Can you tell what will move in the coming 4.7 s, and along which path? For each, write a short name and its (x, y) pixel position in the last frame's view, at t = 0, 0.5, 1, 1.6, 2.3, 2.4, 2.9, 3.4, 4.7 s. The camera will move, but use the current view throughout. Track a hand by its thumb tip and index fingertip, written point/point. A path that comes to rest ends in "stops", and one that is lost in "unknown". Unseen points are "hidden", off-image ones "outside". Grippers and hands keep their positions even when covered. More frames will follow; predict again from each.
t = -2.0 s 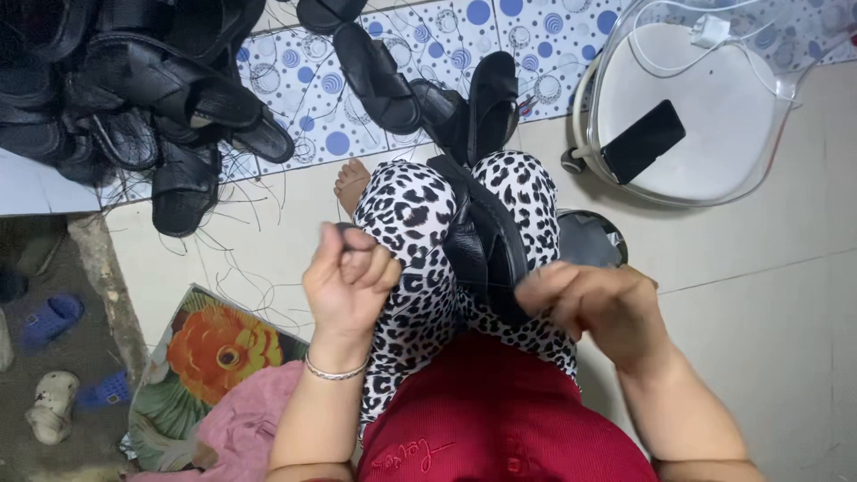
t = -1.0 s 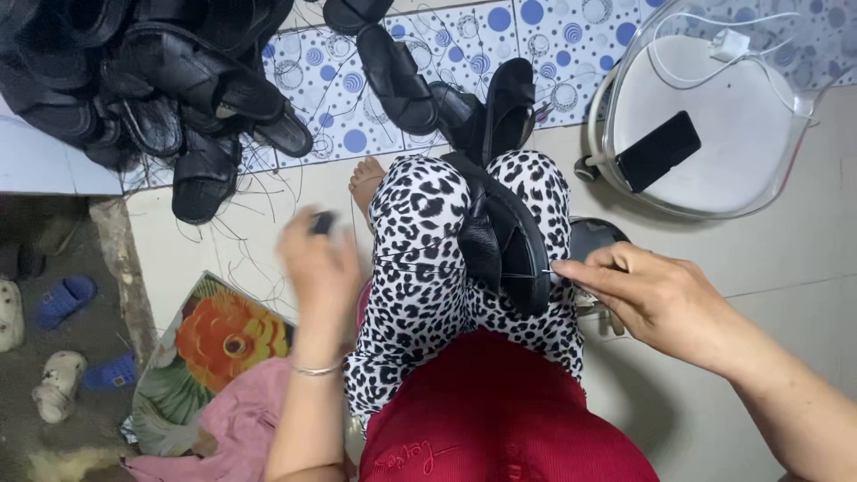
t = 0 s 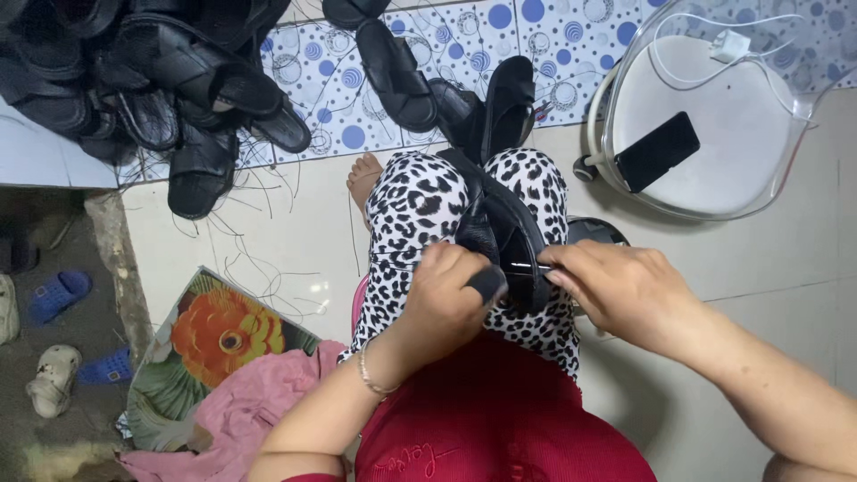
stitching awl: (549, 268) (539, 305) (563, 306) (655, 357) (606, 294) (778, 239) (571, 319) (597, 327) (540, 291)
black thread: hidden hidden hidden hidden (514, 299) (505, 300) (386, 264) hidden hidden
left hand: (509, 284)/(503, 277) (523, 312)/(520, 302) (529, 309)/(532, 292) (491, 291)/(494, 262) (481, 314)/(487, 296) (467, 317)/(459, 317) (334, 236)/(376, 221) (502, 287)/(498, 262) (534, 316)/(511, 243)
right hand: (553, 273)/(547, 259) (547, 313)/(547, 309) (591, 331)/(567, 310) (608, 370)/(619, 372) (609, 260)/(603, 261) (738, 216)/(734, 223) (550, 322)/(547, 324) (552, 304)/(540, 307) (551, 305)/(550, 293)

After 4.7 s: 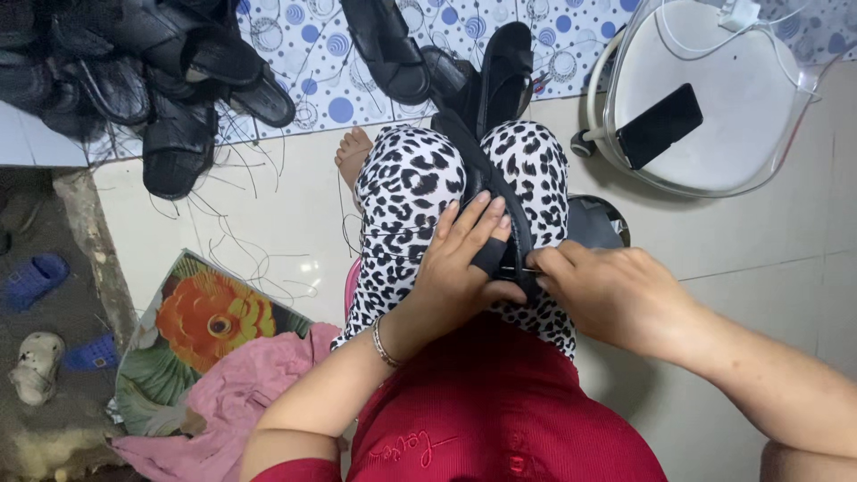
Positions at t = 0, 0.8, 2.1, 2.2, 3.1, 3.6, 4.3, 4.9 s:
black cross-strap sandal: (495, 205) (491, 215) (489, 218) (497, 217) (493, 226) stops
stitching awl: (538, 270) (587, 290) (537, 273) (577, 282) (564, 311) (788, 200) (581, 278) (609, 267)
black thread: hidden hidden hidden hidden hidden hidden (465, 267) (307, 229)
left hand: (532, 297)/(509, 221) (499, 289)/(517, 263) (504, 280)/(512, 217) (512, 278)/(541, 222) (491, 290)/(494, 246) (467, 318)/(434, 326) (336, 202)/(381, 215) (234, 214)/(234, 234)
right hand: (549, 285)/(549, 273) (623, 318)/(583, 282) (552, 286)/(545, 280) (584, 300)/(563, 286) (553, 321)/(525, 302) (753, 180)/(765, 161) (588, 226)/(577, 269) (608, 277)/(590, 219)

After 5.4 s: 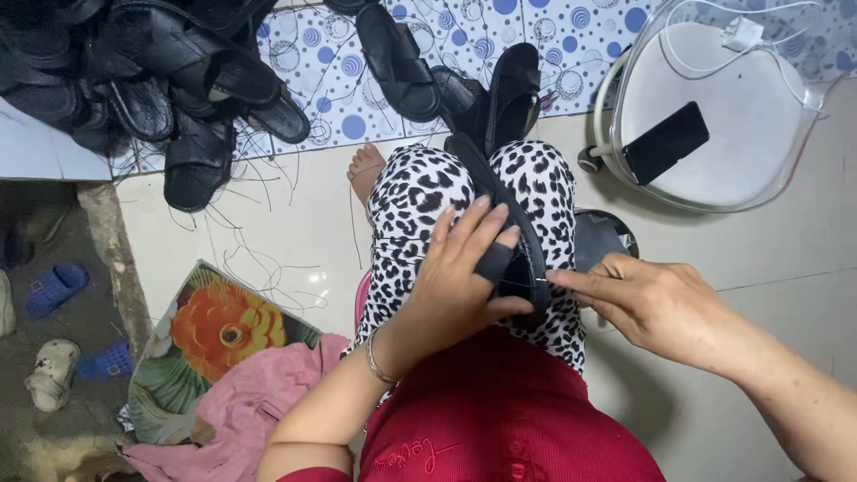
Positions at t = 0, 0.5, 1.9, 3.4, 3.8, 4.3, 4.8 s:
stitching awl: (565, 283) (566, 280) (544, 279) hidden (582, 305) (588, 234) (601, 232)
black thread: hidden hidden (511, 279) (666, 233) (388, 253) (366, 257) hidden
left hand: (531, 307)/(510, 234) (541, 304)/(519, 232) (502, 295)/(510, 288) (473, 319)/(433, 330) (330, 227)/(369, 236) (305, 198)/(331, 216) (422, 281)/(428, 277)
right hand: (593, 302)/(553, 275) (606, 302)/(559, 276) (557, 289)/(550, 270) unknown

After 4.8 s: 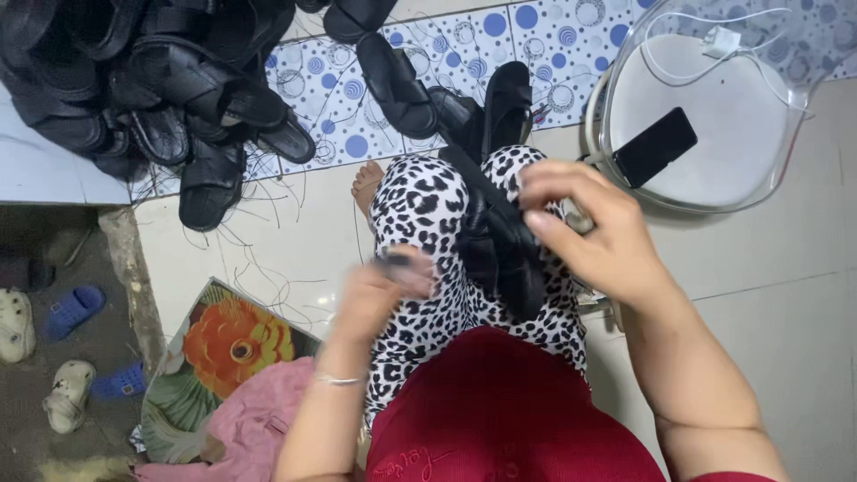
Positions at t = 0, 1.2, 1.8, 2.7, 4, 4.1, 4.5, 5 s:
black cross-strap sandal: (498, 238) (498, 238) (493, 215) (491, 228) (471, 222) stops
stitching awl: (576, 218) (556, 288) (552, 285) (537, 285) hidden hidden (535, 282) (545, 282)
black thread: hidden hidden hidden hidden hidden (694, 305) (496, 281) (498, 270)
left hand: (418, 279)/(423, 275) (486, 295)/(458, 235) (530, 308)/(504, 239) (506, 289)/(505, 284) (472, 274)/(464, 240) (406, 248)/(408, 226) (478, 281)/(470, 277) (481, 262)/(469, 275)
right hand: (520, 229)/(512, 209) (572, 302)/(547, 280) (582, 303)/(541, 283) (546, 289)/(536, 279) unknown

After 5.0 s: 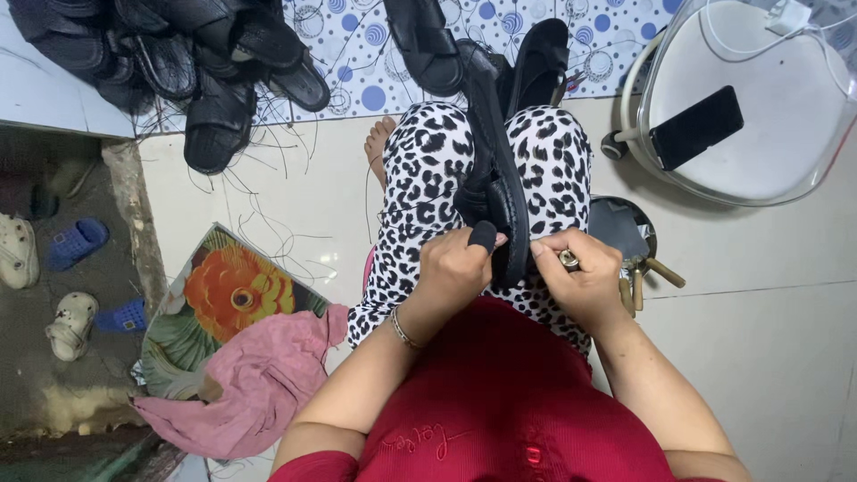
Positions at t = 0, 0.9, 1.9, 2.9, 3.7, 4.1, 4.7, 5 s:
black cross-strap sandal: (493, 181) (484, 184) (480, 190) (484, 191) (484, 191) (484, 191) (482, 189) (476, 187)
stitching awl: (566, 258) (607, 258) (486, 266) (523, 269) (512, 264) (524, 271) (520, 277) (560, 272)
black thread: (517, 241) (344, 241) hidden hidden (452, 252) (472, 258) (501, 266) (515, 270)
left hand: (500, 231)/(485, 243) (342, 270)/(315, 266) (464, 284)/(424, 304) (450, 273)/(432, 270) (451, 269)/(450, 245) (473, 287)/(478, 271) (501, 290)/(478, 224) (489, 291)/(461, 218)
right hand: (533, 242)/(533, 248) (601, 251)/(605, 210) (491, 268)/(462, 245) (498, 277)/(495, 250) (499, 275)/(487, 247) (533, 284)/(503, 258) (527, 281)/(501, 264) (576, 290)/(539, 261)

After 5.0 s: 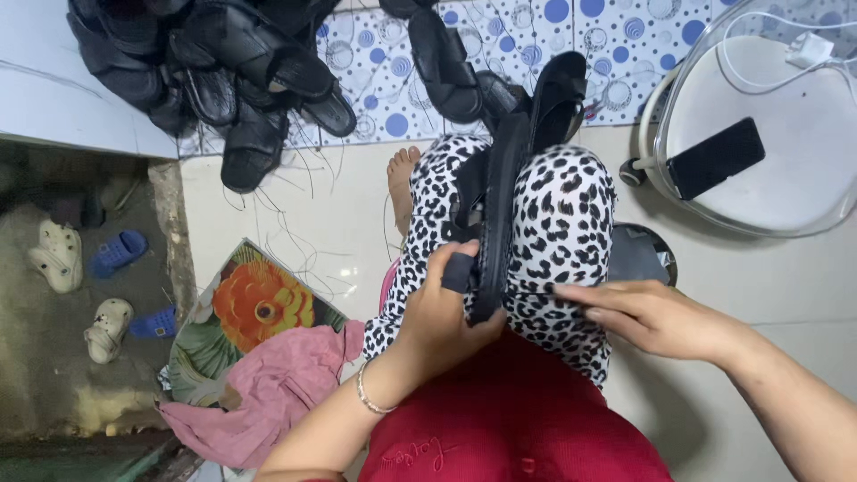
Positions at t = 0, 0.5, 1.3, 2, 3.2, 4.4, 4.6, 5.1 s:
black cross-strap sandal: (493, 214) (503, 207) (501, 195) (505, 197) (511, 207) (535, 225) (535, 229) (543, 268)
stitching awl: (573, 299) (563, 297) (573, 304) hidden (600, 323) (667, 335) (667, 327) (608, 272)
black thread: (529, 295) (532, 292) (536, 288) (774, 354) (553, 311) hidden hidden hidden
left hand: (503, 315)/(477, 244) (509, 289)/(498, 220) (512, 287)/(521, 221) (528, 292)/(530, 226) (534, 312)/(548, 253) (543, 258)/(506, 226) (569, 297)/(537, 287) (550, 275)/(531, 204)
right hand: (589, 317)/(553, 287) (572, 267)/(553, 270) (577, 281)/(555, 309) outside (605, 289)/(596, 331) (641, 315)/(644, 297) (644, 302)/(641, 282) (574, 271)/(612, 202)

